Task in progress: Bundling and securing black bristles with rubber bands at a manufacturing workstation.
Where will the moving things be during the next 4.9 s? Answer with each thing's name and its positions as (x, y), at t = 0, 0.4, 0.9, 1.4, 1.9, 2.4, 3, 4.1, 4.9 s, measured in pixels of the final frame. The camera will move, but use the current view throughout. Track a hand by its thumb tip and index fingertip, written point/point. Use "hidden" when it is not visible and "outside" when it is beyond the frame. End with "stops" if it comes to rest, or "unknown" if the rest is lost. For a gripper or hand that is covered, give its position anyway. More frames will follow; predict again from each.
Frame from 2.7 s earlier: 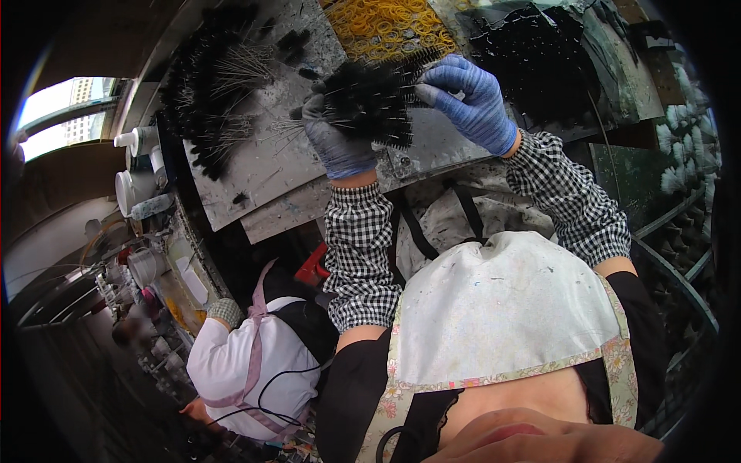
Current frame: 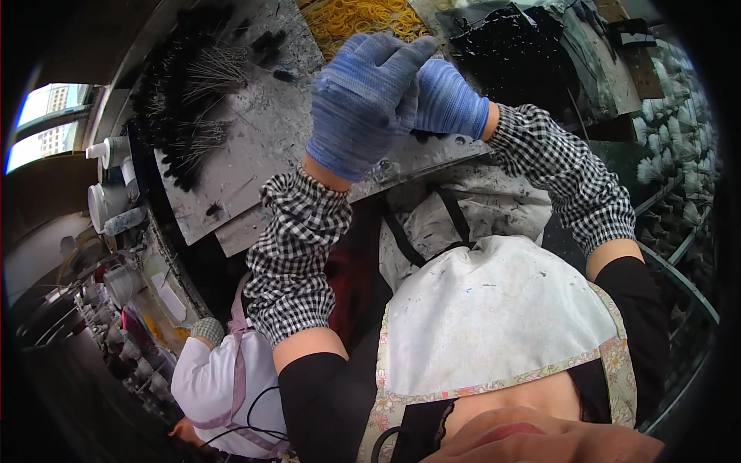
bundle of black wire-stem brushes: (419, 130) (419, 136) (421, 135) hidden hidden hidden hidden hidden (506, 68)
left hand: (407, 73)/(437, 48) (429, 41)/(453, 19) (426, 55)/(450, 33) (429, 101)/(443, 89) (562, 35)/(569, 31) (565, 36)/(563, 29) (554, 44)/(558, 39) (564, 55)/(573, 50) (526, 60)/(533, 48)
right hand: (389, 119)/(395, 102) (374, 113)/(378, 81) (382, 111)/(384, 92) (383, 132)/(387, 112) (502, 36)/(512, 13) (491, 50)/(496, 28) (486, 46)/(494, 25) (495, 51)/(510, 22) (454, 89)/(451, 48)

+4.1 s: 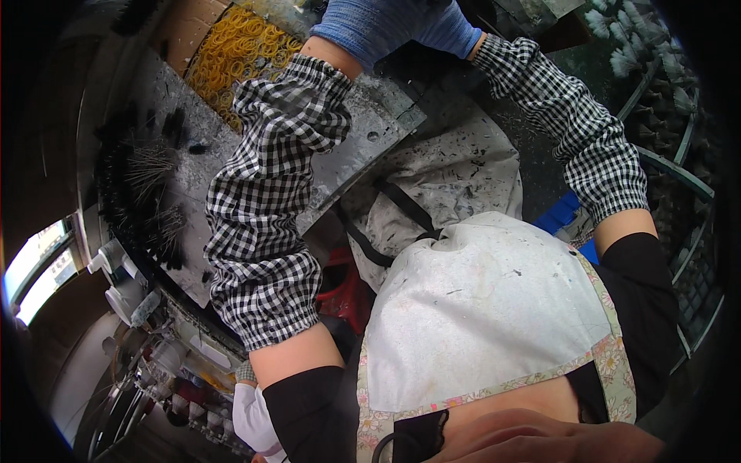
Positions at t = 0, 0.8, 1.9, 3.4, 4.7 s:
bundle of black wire-stem brushes: hidden (384, 37) (239, 141) (296, 164) (307, 146)
yellow rubber band: hidden hidden (209, 86) hidden (245, 163)
left hand: outside (392, 21)/(387, 4) (216, 90)/(225, 92) (313, 121)/(296, 98) (272, 156)/(282, 123)
right hand: (382, 16)/outside (351, 83)/(329, 41) (237, 77)/(225, 77) (239, 158)/(209, 154) (371, 66)/(348, 48)

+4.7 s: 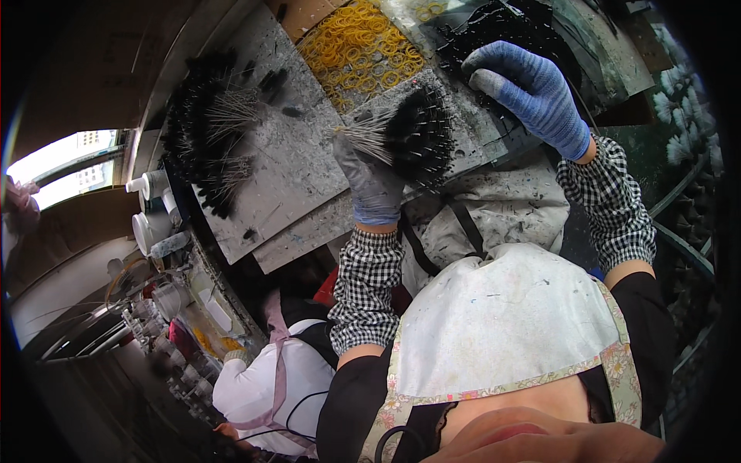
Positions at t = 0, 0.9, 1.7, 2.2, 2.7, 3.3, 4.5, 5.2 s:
bundle of black wire-stem brushes: (399, 137) (409, 85) hidden hidden hidden (443, 47) hidden (380, 111)
yellow rubber band: (339, 131) (365, 24) hidden hidden hidden hidden hidden hidden
left hand: (367, 133)/(383, 110) (399, 49)/(391, 28) (493, 16)/outside (504, 39)/(512, 19) (516, 45)/(525, 24) outside (494, 34)/(506, 17) (369, 127)/(384, 101)
right hand: (483, 85)/(467, 64) (433, 102)/(431, 70) (492, 54)/(488, 34) (490, 55)/(482, 28) (494, 59)/(491, 32) (473, 43)/(482, 18) (472, 56)/(471, 31) (533, 124)/(535, 113)

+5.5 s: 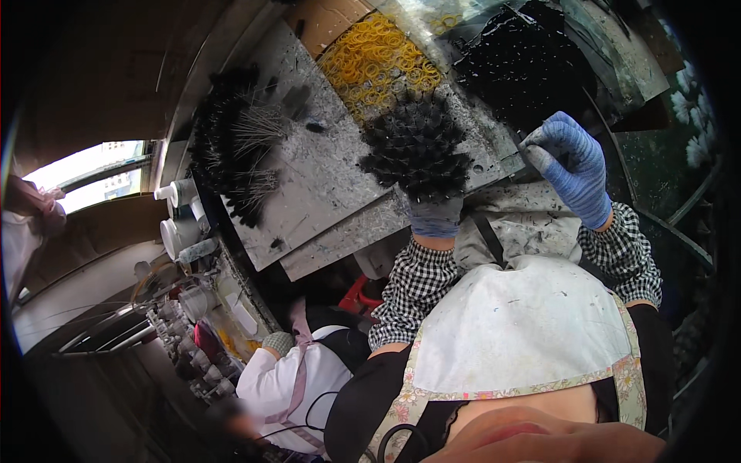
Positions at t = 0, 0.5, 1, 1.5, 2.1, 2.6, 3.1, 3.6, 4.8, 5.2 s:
bundle of black wire-stem brushes: (415, 144) (449, 152) (443, 118) (492, 56) (521, 63) (466, 64) (465, 65) hidden hidden hidden
yellow rubber band: hidden (390, 149) (385, 77) (457, 64) (521, 60) hidden hidden hidden hidden hidden
left hand: (411, 163)/(422, 141) (413, 148)/(441, 123) (443, 112)/(442, 103) (511, 66)/(501, 38) (512, 63)/(519, 43) outside outside (501, 15)/outside outside (506, 47)/(515, 30)
right hand: (531, 157)/(531, 145) (530, 143)/(529, 124) (490, 128)/(484, 119) (504, 78)/(498, 59) (502, 73)/(501, 65) (494, 63)/(501, 46) (485, 64)/(489, 43) (497, 64)/(495, 46) (495, 47)/(498, 33) (494, 64)/(498, 53)

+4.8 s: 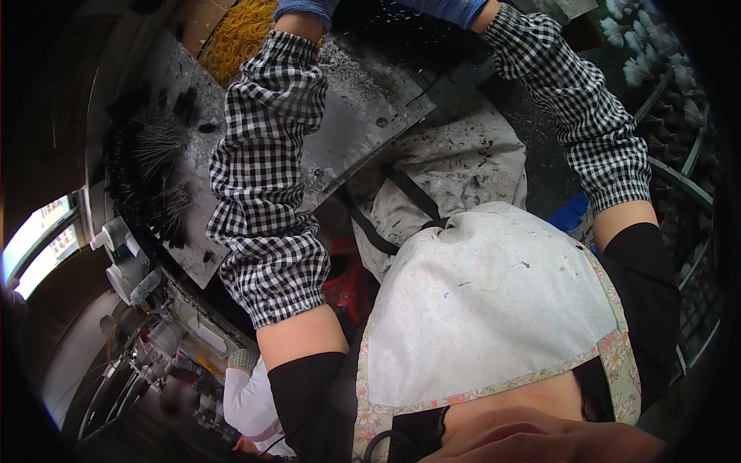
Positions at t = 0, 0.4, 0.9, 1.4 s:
bundle of black wire-stem brushes: hidden hidden outside (250, 65)
left hand: outside outside outside (215, 97)/(219, 71)
right hand: outside (383, 4)/outside (393, 13)/(391, 4) (422, 78)/(427, 63)

